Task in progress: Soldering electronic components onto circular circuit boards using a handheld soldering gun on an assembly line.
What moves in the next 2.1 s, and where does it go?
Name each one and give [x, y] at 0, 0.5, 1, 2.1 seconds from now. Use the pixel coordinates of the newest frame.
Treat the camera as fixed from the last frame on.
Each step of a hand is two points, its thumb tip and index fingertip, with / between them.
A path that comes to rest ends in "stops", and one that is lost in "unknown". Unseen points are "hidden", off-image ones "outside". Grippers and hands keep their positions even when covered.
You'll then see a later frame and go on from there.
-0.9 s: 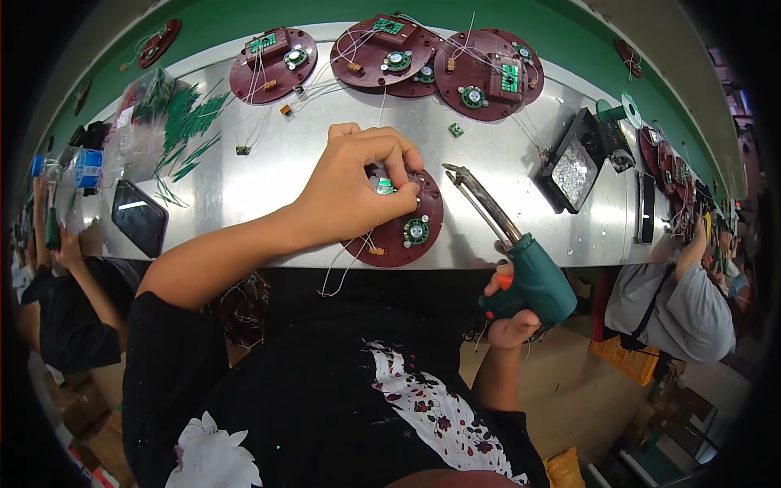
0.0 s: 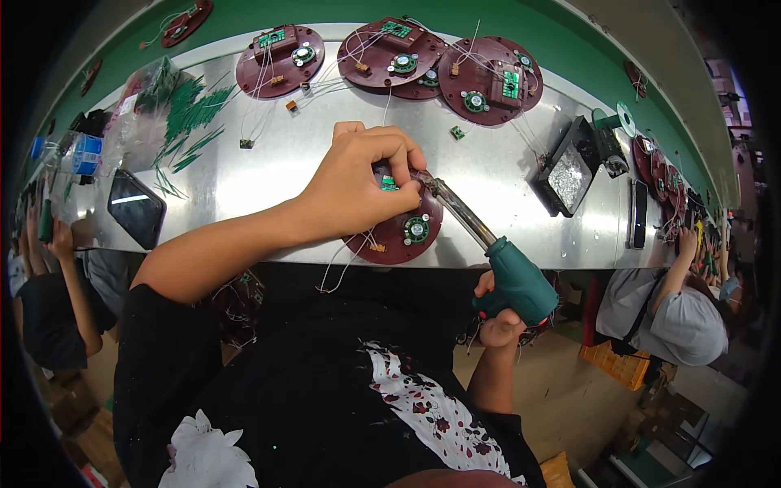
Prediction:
green soldering gun: [510, 271] [537, 269] [562, 225] [563, 232]
maroon circular board assembly: [394, 218] [394, 218] [394, 218] [351, 149]
left hand: [410, 193]/[392, 188] [413, 193]/[393, 188] [411, 195]/[392, 187] [346, 194]/[374, 90]
right hand: [512, 320]/[498, 251] [536, 324]/[509, 251] [572, 281]/[534, 212] [564, 283]/[529, 225]

